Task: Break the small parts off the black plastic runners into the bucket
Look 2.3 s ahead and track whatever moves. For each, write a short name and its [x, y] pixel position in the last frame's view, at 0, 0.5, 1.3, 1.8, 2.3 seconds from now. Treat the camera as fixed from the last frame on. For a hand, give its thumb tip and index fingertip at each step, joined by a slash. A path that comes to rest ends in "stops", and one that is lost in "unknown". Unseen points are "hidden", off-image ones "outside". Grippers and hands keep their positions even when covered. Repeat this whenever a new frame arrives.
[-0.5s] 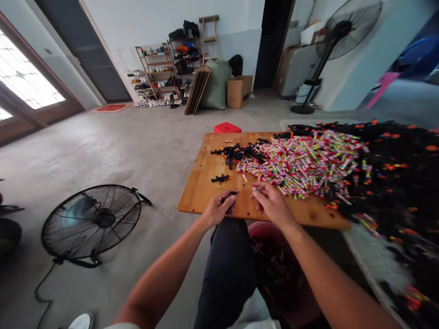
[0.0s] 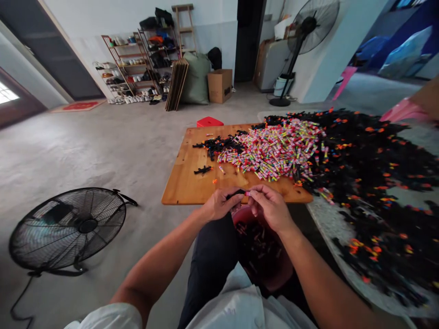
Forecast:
black plastic runner: [202, 170] [202, 170] [205, 167] [199, 172] [225, 176]
small pink striped tube: [222, 169] [222, 169] [222, 169] [219, 175] [232, 189]
left hand: [244, 196]/[247, 200] [245, 206]/[248, 208] [208, 171]/[208, 168] [204, 162]/[201, 169] [217, 160]/[218, 169]
right hand: [250, 192]/[250, 193] [249, 197]/[248, 201] [236, 183]/[237, 188] [219, 175]/[221, 178] [235, 190]/[232, 188]

